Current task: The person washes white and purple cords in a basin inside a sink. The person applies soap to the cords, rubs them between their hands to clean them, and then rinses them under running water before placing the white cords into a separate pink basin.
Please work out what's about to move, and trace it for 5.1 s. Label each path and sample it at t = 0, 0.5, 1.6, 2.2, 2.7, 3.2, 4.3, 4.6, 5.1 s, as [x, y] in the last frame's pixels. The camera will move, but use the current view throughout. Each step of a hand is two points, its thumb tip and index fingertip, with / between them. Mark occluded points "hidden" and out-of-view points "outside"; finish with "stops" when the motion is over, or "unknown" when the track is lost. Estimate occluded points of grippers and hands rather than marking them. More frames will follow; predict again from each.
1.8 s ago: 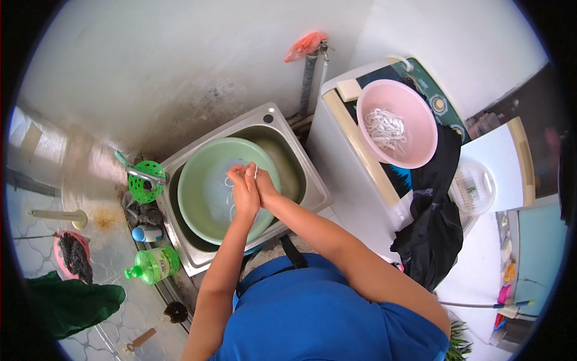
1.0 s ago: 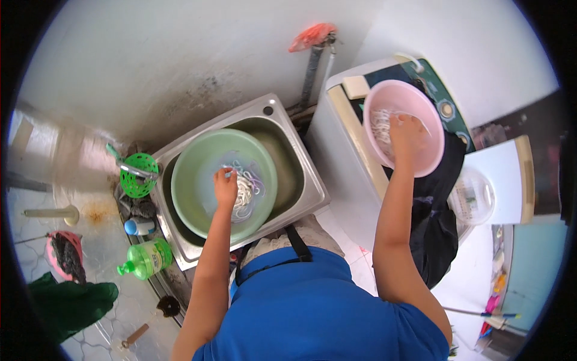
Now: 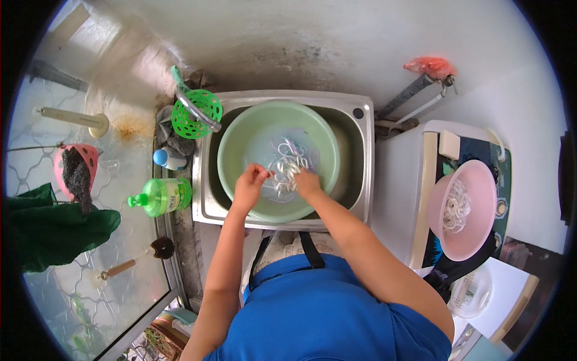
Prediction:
white cord bundle: [286, 171] [275, 177] [223, 167] [248, 186] [275, 177] [284, 162] [242, 163] [223, 172] [219, 167]
cream soap bar: [449, 144] [449, 144] [449, 144] [449, 144] [449, 144] [453, 140] [248, 163] [223, 185] [202, 201]
left hand: [265, 172]/[264, 173] [238, 156]/[238, 159] [178, 141]/[187, 140] [251, 150]/[269, 151] [268, 155]/[281, 155] [278, 141]/[289, 140] [246, 150]/[266, 135] [223, 161]/[244, 145] [199, 166]/[215, 150]
right hand: [298, 181]/[298, 177] [278, 156]/[282, 155] [273, 169]/[277, 165] [250, 177]/[256, 171] [316, 136]/[327, 119] [438, 131]/[455, 132] [241, 167]/[249, 141] [222, 186]/[226, 164] [204, 189]/[204, 163]

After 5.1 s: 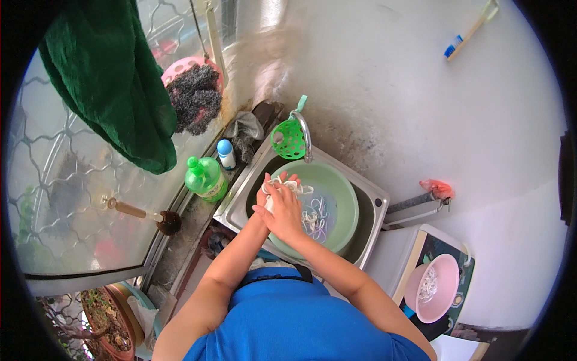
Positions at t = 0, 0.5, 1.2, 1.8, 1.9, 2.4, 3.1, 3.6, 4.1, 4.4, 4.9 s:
white cord bundle: [289, 187] [279, 181] [284, 185] [287, 192] [288, 193] [295, 196] [306, 183] [307, 197] [311, 204] [287, 204] [307, 195]
cream soap bar: [270, 203] [259, 213] [263, 211] [287, 193] [309, 184] [317, 185] [308, 204] [325, 198] [328, 209] [300, 214] [316, 207]
left hand: [266, 177]/[287, 173] [264, 177]/[277, 168] [266, 181]/[288, 175] [284, 189]/[301, 185] [289, 188]/[306, 186] [299, 187]/[314, 185] [298, 182]/[315, 176] [292, 186]/[308, 185] [303, 187]/[314, 195] [295, 188]/[307, 182] [304, 187]/[320, 183]
right hand: [265, 196]/[278, 177] [254, 218]/[260, 187] [257, 213]/[268, 180] [276, 198]/[293, 175] [293, 185]/[313, 169] [299, 183]/[319, 171] [303, 190]/[317, 178] [327, 184]/[326, 180] [340, 190]/[325, 187] [284, 214]/[294, 195] [303, 199]/[321, 190]

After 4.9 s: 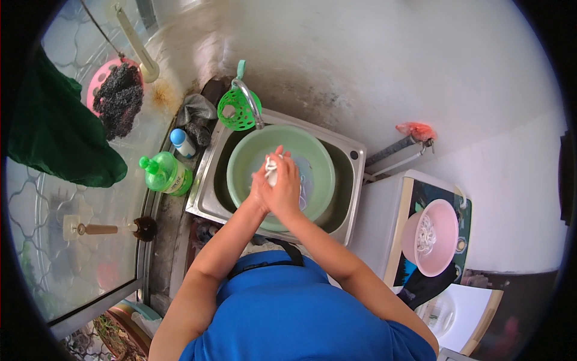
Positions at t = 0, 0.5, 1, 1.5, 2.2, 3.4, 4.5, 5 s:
white cord bundle: [270, 163] [301, 170] [317, 173] [315, 172] [305, 175] [274, 163] [270, 159] [275, 169]
cream soap bar: [272, 176] [341, 182] [422, 189] [428, 195] stops
left hand: [266, 156]/[282, 148] [292, 162]/[304, 156] [310, 163]/[319, 157] [307, 162]/[318, 158] [297, 157]/[310, 161] [267, 157]/[288, 153] [260, 158]/[281, 150] [264, 160]/[284, 155]
right hand: [266, 169]/[283, 155] [355, 169]/[342, 172] [412, 183]/[424, 182] [411, 183]/[422, 181] [311, 155]/[309, 153] [278, 148]/[284, 154] [264, 165]/[269, 165] [273, 155]/[276, 156]

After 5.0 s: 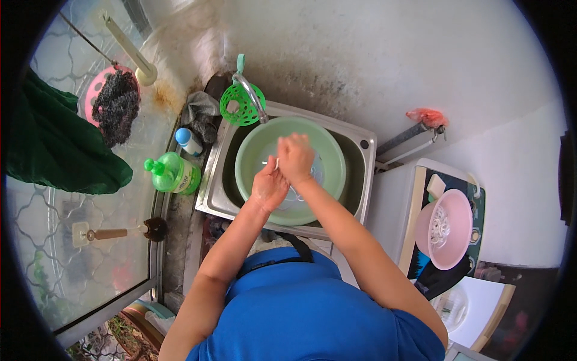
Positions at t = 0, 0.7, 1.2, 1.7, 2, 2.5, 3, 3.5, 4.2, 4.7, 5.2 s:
white cord bundle: [279, 163] [285, 170] [285, 171] [288, 167] [291, 171] [303, 165] [359, 248] [282, 146] [282, 145] [277, 147] [268, 166]
left hand: [267, 155]/[288, 148] [274, 156]/[296, 148] [273, 161]/[293, 157] [278, 160]/[295, 152] [282, 164]/[299, 159] [290, 163]/[304, 158] [294, 255]/[330, 261] [273, 129]/[298, 115] [281, 145]/[298, 141] [273, 155]/[290, 150] [269, 152]/[291, 149]
right hand: [276, 150]/[279, 151] [288, 152]/[293, 157] [287, 148]/[289, 155] [282, 158]/[287, 161] [294, 154]/[299, 161] [315, 138]/[313, 153] [463, 242]/[403, 271] [285, 128]/[294, 134] [284, 146]/[289, 147] [275, 150]/[283, 160] [270, 165]/[279, 174]

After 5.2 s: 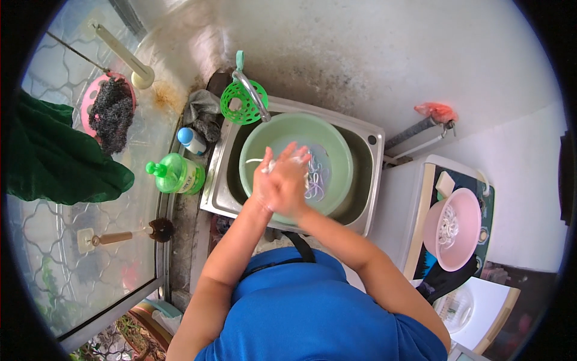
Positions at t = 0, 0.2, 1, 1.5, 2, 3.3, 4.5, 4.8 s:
white cord bundle: [272, 165] [279, 172] [277, 173] [287, 178] [283, 160] [281, 154] [274, 141] [275, 149]
left hand: [273, 150]/[296, 147] [281, 159]/[298, 156] [273, 160]/[292, 156] [281, 174]/[295, 171] [273, 171]/[285, 169] [273, 166]/[279, 159] [259, 163]/[273, 159] [254, 175]/[264, 176]
right hand: [274, 165]/[283, 174] [284, 157]/[293, 165] [263, 181]/[276, 187] [283, 172]/[288, 178] [284, 154]/[288, 163] [276, 154]/[281, 155] [277, 154]/[278, 149] [285, 157]/[283, 150]

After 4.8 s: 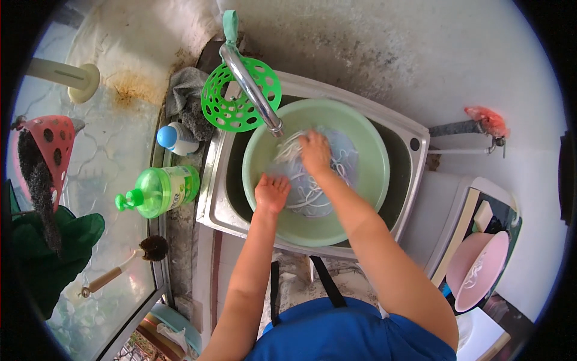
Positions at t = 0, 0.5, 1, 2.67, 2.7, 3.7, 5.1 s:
white cord bundle: [290, 147] [293, 182] [370, 215] [481, 284] [481, 284] hidden hidden
white cord bundle: [309, 190] hidden hidden [317, 162] [315, 162] [280, 178] [304, 188]
left hand: [263, 173]/[275, 172] [276, 160]/[288, 149] [350, 202]/[346, 188] [314, 193]/[316, 181] [314, 193]/[315, 181] [283, 338]/[312, 318] [278, 203]/[270, 196]
right hand: [303, 151]/[301, 142] [298, 197]/[298, 183] [361, 172]/[339, 155] [459, 245]/[461, 246] [449, 240]/[452, 241] [322, 188]/[319, 182] [341, 182]/[339, 179]

